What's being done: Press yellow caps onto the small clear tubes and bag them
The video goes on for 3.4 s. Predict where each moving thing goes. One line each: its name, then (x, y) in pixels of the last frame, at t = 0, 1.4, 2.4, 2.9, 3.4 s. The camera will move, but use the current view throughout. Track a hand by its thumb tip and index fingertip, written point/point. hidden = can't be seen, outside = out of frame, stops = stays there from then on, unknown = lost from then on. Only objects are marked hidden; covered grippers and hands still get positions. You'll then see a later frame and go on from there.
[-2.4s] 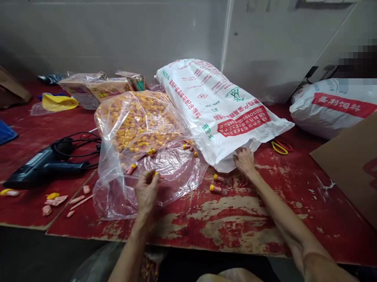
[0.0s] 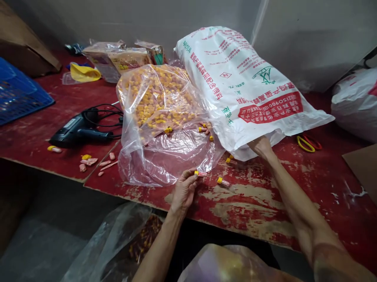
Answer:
yellow cap with pink insert: (199, 173) (223, 191) (224, 174) (221, 168) (221, 168)
small clear tube: hidden (244, 195) (230, 178) (227, 172) (227, 172)
left hand: (199, 175)/(195, 170) (220, 190)/(214, 186) (184, 154)/(188, 151) (166, 130)/(166, 128) (187, 171)/(186, 164)
right hand: (249, 144)/(250, 140) (240, 188)/(246, 182) (231, 177)/(229, 172) (237, 139)/(239, 141) (233, 138)/(234, 136)

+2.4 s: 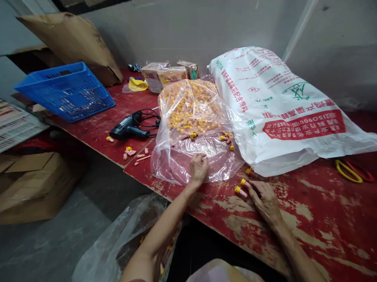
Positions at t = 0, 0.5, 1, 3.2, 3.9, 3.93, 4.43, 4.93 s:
yellow cap with pink insert: hidden hidden (206, 172) (248, 178) stops
yellow cap with pink insert: hidden hidden hidden (220, 146) (245, 187) (245, 188) (250, 199) (260, 193)
small clear tube: hidden hidden hidden hidden (266, 190) (268, 189) (266, 205) (268, 198)
left hand: (205, 158)/(209, 156) (192, 135)/(192, 133) (207, 174)/(206, 168) (217, 145)/(219, 147) (242, 187)/(244, 186) (243, 188)/(244, 187) (252, 200)/(251, 197) (243, 183)/(249, 184)
right hand: (250, 189)/(248, 183) (260, 152)/(261, 154) (255, 150)/(257, 149) (250, 141)/(243, 144) (273, 198)/(265, 188) (276, 198)/(270, 185) (265, 207)/(267, 202) (266, 200)/(265, 195)

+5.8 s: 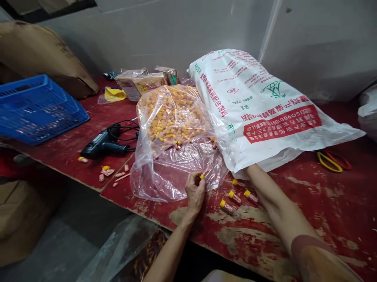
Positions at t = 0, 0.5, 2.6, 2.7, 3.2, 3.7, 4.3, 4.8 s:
yellow cap with pink insert: (203, 176) (210, 188) (274, 197) stops
yellow cap with pink insert: hidden hidden hidden hidden hidden (200, 161) (213, 184) (242, 209)
small clear tube: hidden hidden hidden hidden hidden hidden (275, 178) (250, 215)
left hand: (202, 178)/(203, 175) (210, 192)/(206, 187) (171, 152)/(178, 158) (195, 157)/(195, 161) (221, 143)/(223, 144) (203, 162)/(205, 160) (214, 185)/(210, 180) (242, 213)/(238, 206)

